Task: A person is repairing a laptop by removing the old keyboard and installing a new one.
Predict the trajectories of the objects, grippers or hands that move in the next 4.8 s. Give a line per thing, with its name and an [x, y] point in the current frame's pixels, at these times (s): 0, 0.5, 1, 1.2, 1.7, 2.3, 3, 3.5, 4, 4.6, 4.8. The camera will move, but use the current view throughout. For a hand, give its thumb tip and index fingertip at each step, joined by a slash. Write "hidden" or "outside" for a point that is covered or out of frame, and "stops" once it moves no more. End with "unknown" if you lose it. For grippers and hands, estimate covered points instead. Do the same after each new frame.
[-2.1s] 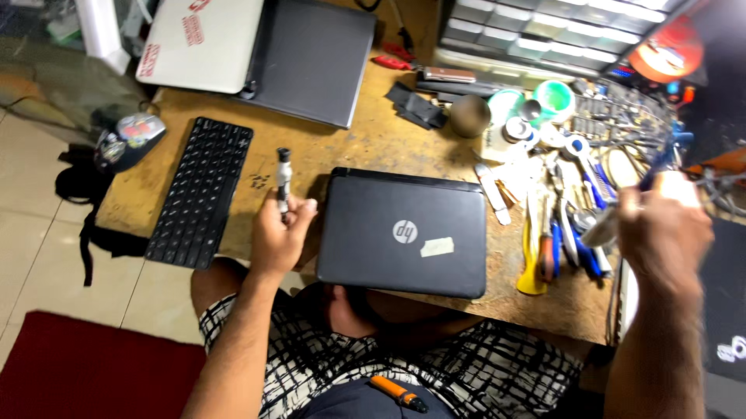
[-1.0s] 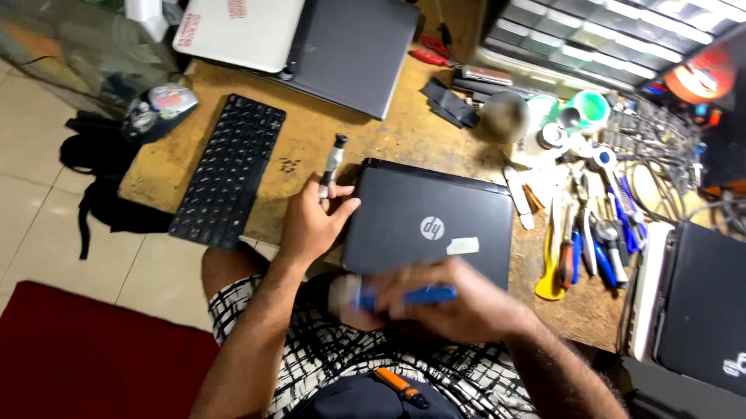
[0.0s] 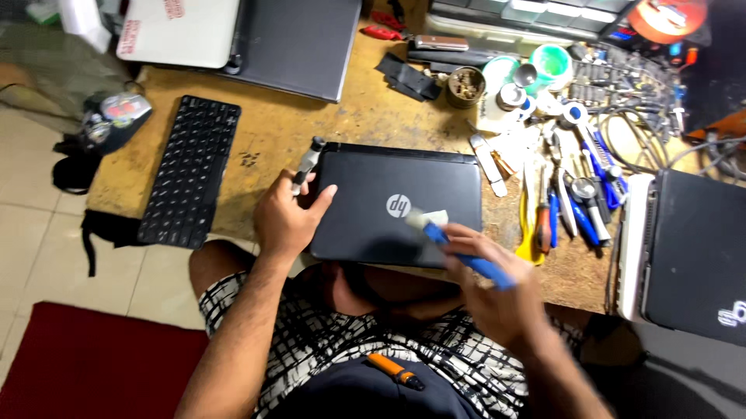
black HP laptop: [396, 206] [396, 206] [396, 206] [397, 206] [394, 202] [395, 149] [407, 150] stops
blue-handled paintbrush: [457, 248] [359, 298] [439, 255] [441, 255] [472, 169] [451, 46] [455, 139] [535, 129] [394, 117] [622, 184] [606, 184]
silver and black precision screwdriver: [307, 166] [299, 164] [300, 240] [299, 243] [296, 249] [296, 251] [295, 247] [295, 247] [296, 245] [302, 239] [293, 233]
left hand: [330, 188]/[306, 192] [313, 180]/[299, 193] [329, 257]/[309, 266] [340, 261]/[305, 265] [336, 252]/[312, 266] [334, 259]/[309, 227] [331, 259]/[310, 226] [333, 259]/[308, 224] [333, 260]/[308, 225] [333, 260]/[307, 238] [314, 248]/[297, 237]
right hand: [448, 263]/[440, 248] [348, 307]/[345, 301] [384, 269]/[388, 217] [403, 274]/[383, 228] [419, 159]/[439, 161] [427, 28]/[414, 39] [448, 135]/[445, 114] [512, 110]/[522, 98] [384, 117]/[374, 103] [596, 170]/[643, 154] [589, 168]/[639, 153]

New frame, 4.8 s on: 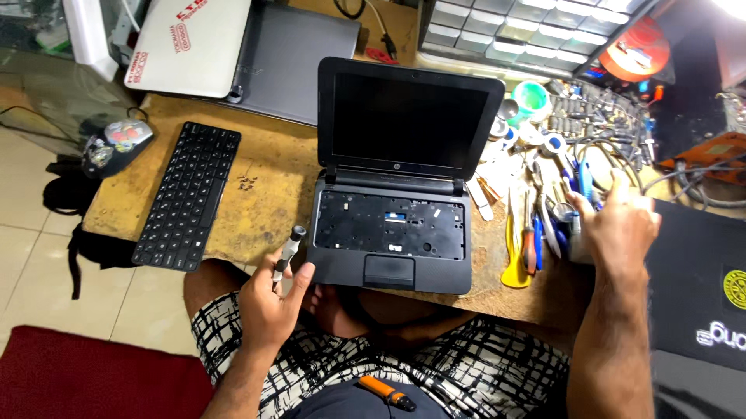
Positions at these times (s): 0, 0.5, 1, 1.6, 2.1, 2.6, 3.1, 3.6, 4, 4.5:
silver and black precision screwdriver: [287, 256] [401, 264] [441, 237] [437, 234] [399, 205] [370, 190] [342, 182] [334, 167] [326, 168] [318, 176]
tiny screw: hidden hidden hidden hidden [320, 222] [318, 207] [317, 202] [314, 184] hidden hidden
left hand: [307, 270]/[291, 260] [384, 293]/[377, 253] [236, 188]/[231, 183] [239, 180]/[240, 186] [321, 222]/[322, 220] [316, 209]/[313, 208] [321, 207]/[320, 205] [290, 191]/[297, 175] [309, 210]/[310, 183] [310, 216]/[315, 178]
right hand: [568, 194]/[614, 181] [396, 266]/[387, 263] [443, 234]/[457, 224] [444, 230]/[469, 208] [395, 209]/[430, 174] [364, 196]/[395, 157] [332, 192]/[340, 158] [326, 179]/[326, 148] [320, 181]/[315, 152] [320, 179]/[312, 171]

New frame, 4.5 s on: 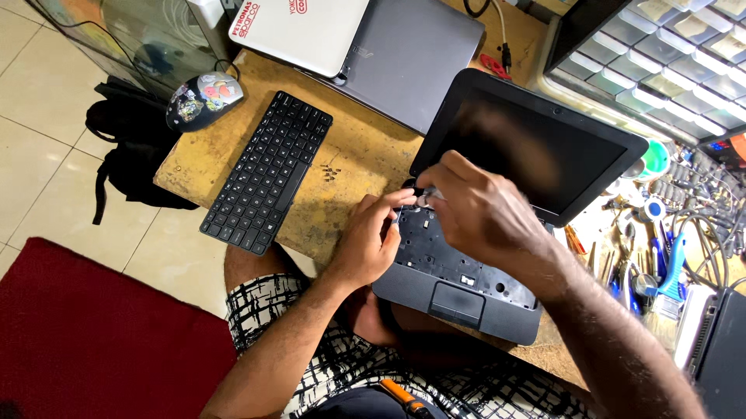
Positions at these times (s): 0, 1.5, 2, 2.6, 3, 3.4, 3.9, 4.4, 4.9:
silver and black precision screwdriver: [430, 196] [426, 196] [428, 194] [416, 202] [458, 187] [485, 200] [485, 204] [474, 202] [465, 199]
tiny screw: hidden hidden hidden hidden [408, 205] [418, 207] [426, 215] hidden hidden
left hand: [395, 227]/[414, 190] [326, 165]/[321, 166] [324, 170]/[320, 171] [395, 202]/[395, 223] [404, 207]/[402, 205] [414, 209]/[415, 209] [417, 211]/[416, 213] [420, 220]/[441, 199] [411, 219]/[435, 201]
right hand: [431, 199]/[425, 189] [423, 208]/[408, 161] [429, 203]/[409, 161] [424, 213]/[413, 178] [456, 195]/[468, 159] [480, 203]/[510, 181] [475, 212]/[500, 192] [466, 211]/[476, 187] [457, 209]/[461, 188]

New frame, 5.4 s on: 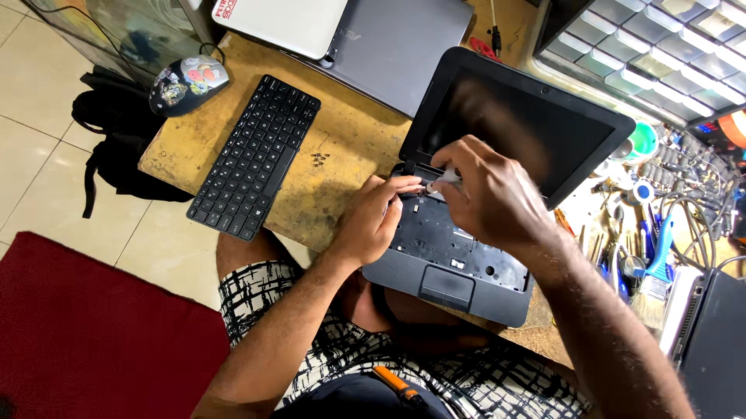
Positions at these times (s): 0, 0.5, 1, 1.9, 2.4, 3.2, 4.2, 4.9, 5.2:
silver and black precision screwdriver: [444, 179] [434, 181] [429, 177] [423, 182] [430, 181] [470, 176] [435, 208] [408, 216] [412, 218]
left hand: [397, 200]/[420, 180] [394, 199]/[415, 179] [397, 198]/[416, 179] [392, 194]/[409, 176] [334, 159]/[326, 152] [394, 215]/[384, 221] [394, 223]/[394, 221] [370, 217]/[391, 219] [393, 228]/[401, 215]
right hand: [441, 187]/[439, 166] [434, 186]/[432, 164] [434, 184]/[430, 165] [429, 183]/[427, 171] [431, 192]/[420, 165] [459, 190]/[485, 139] [425, 218]/[444, 183] [401, 224]/[398, 202] [393, 229]/[418, 211]

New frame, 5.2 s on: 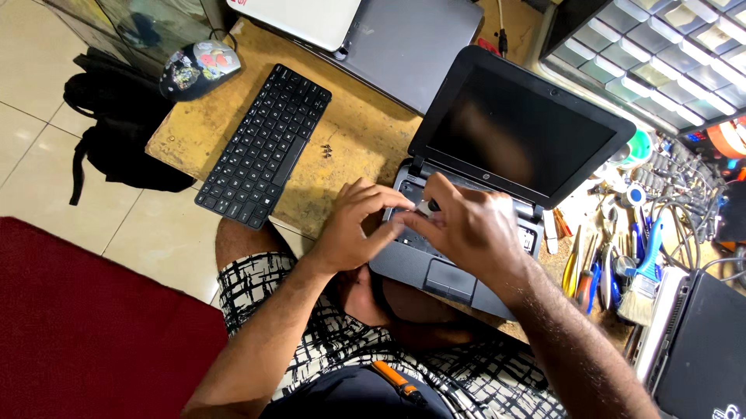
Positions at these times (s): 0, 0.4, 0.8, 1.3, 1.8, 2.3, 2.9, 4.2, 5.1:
silver and black precision screwdriver: [424, 211] hidden hidden hidden hidden hidden [417, 216] [537, 300] [557, 288]
tiny screw: hidden hidden hidden hidden hidden hidden hidden [464, 278] [486, 262]
left hand: [405, 220]/[412, 208] [417, 225]/[408, 207] [371, 202]/[386, 190] [339, 172]/[341, 168] [330, 158]/[328, 157] [343, 166]/[350, 172] [373, 186]/[379, 203] [464, 280]/[458, 277] [487, 258]/[477, 265]
right hand: [405, 221]/[430, 204] [410, 218]/[420, 211] [407, 221]/[411, 214] [404, 217]/[400, 173] [407, 223]/[400, 183] [404, 221]/[405, 190] [413, 220]/[408, 198] [536, 310]/[574, 307] [553, 301]/[593, 304]

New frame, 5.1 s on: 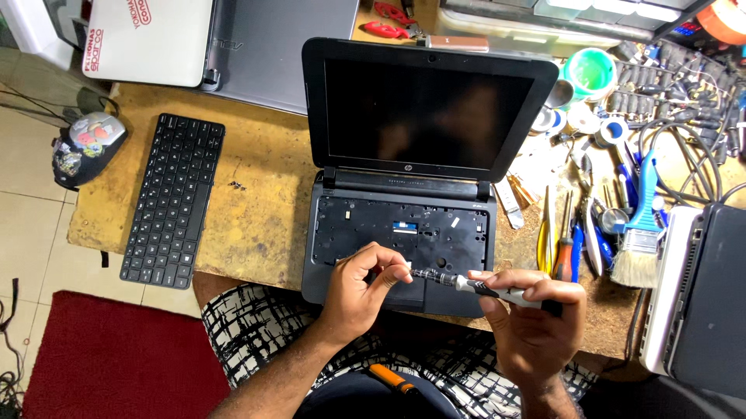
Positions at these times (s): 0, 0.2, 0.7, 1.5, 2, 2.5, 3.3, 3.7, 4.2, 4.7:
silver and black precision screwdriver: [490, 289] [492, 286] [472, 241] [441, 232] [441, 232] [441, 232] [458, 230] [476, 228] [465, 248] [457, 254]
tiny screw: [411, 271] [413, 269] [414, 229] [410, 229] [411, 231] hidden hidden hidden hidden hidden
tiny screw: hidden hidden hidden hidden hidden hidden hidden [365, 220] [387, 247] [388, 246]
left hand: [408, 269]/[407, 275] [409, 267]/[409, 271] [377, 243]/[386, 217] [348, 228]/[369, 224] [350, 227]/[371, 225] [215, 193]/[223, 179] [229, 179]/[230, 184] [360, 218]/[363, 226] [387, 248]/[382, 243] [385, 248]/[383, 245]
right hand: [488, 304]/[531, 302] [484, 299]/[527, 295] [469, 251]/[486, 232] [437, 238]/[455, 231] [436, 238]/[448, 229] [434, 242]/[428, 204] [457, 240]/[453, 209] [466, 224]/[504, 201] [462, 249]/[501, 234] [449, 257]/[484, 254]

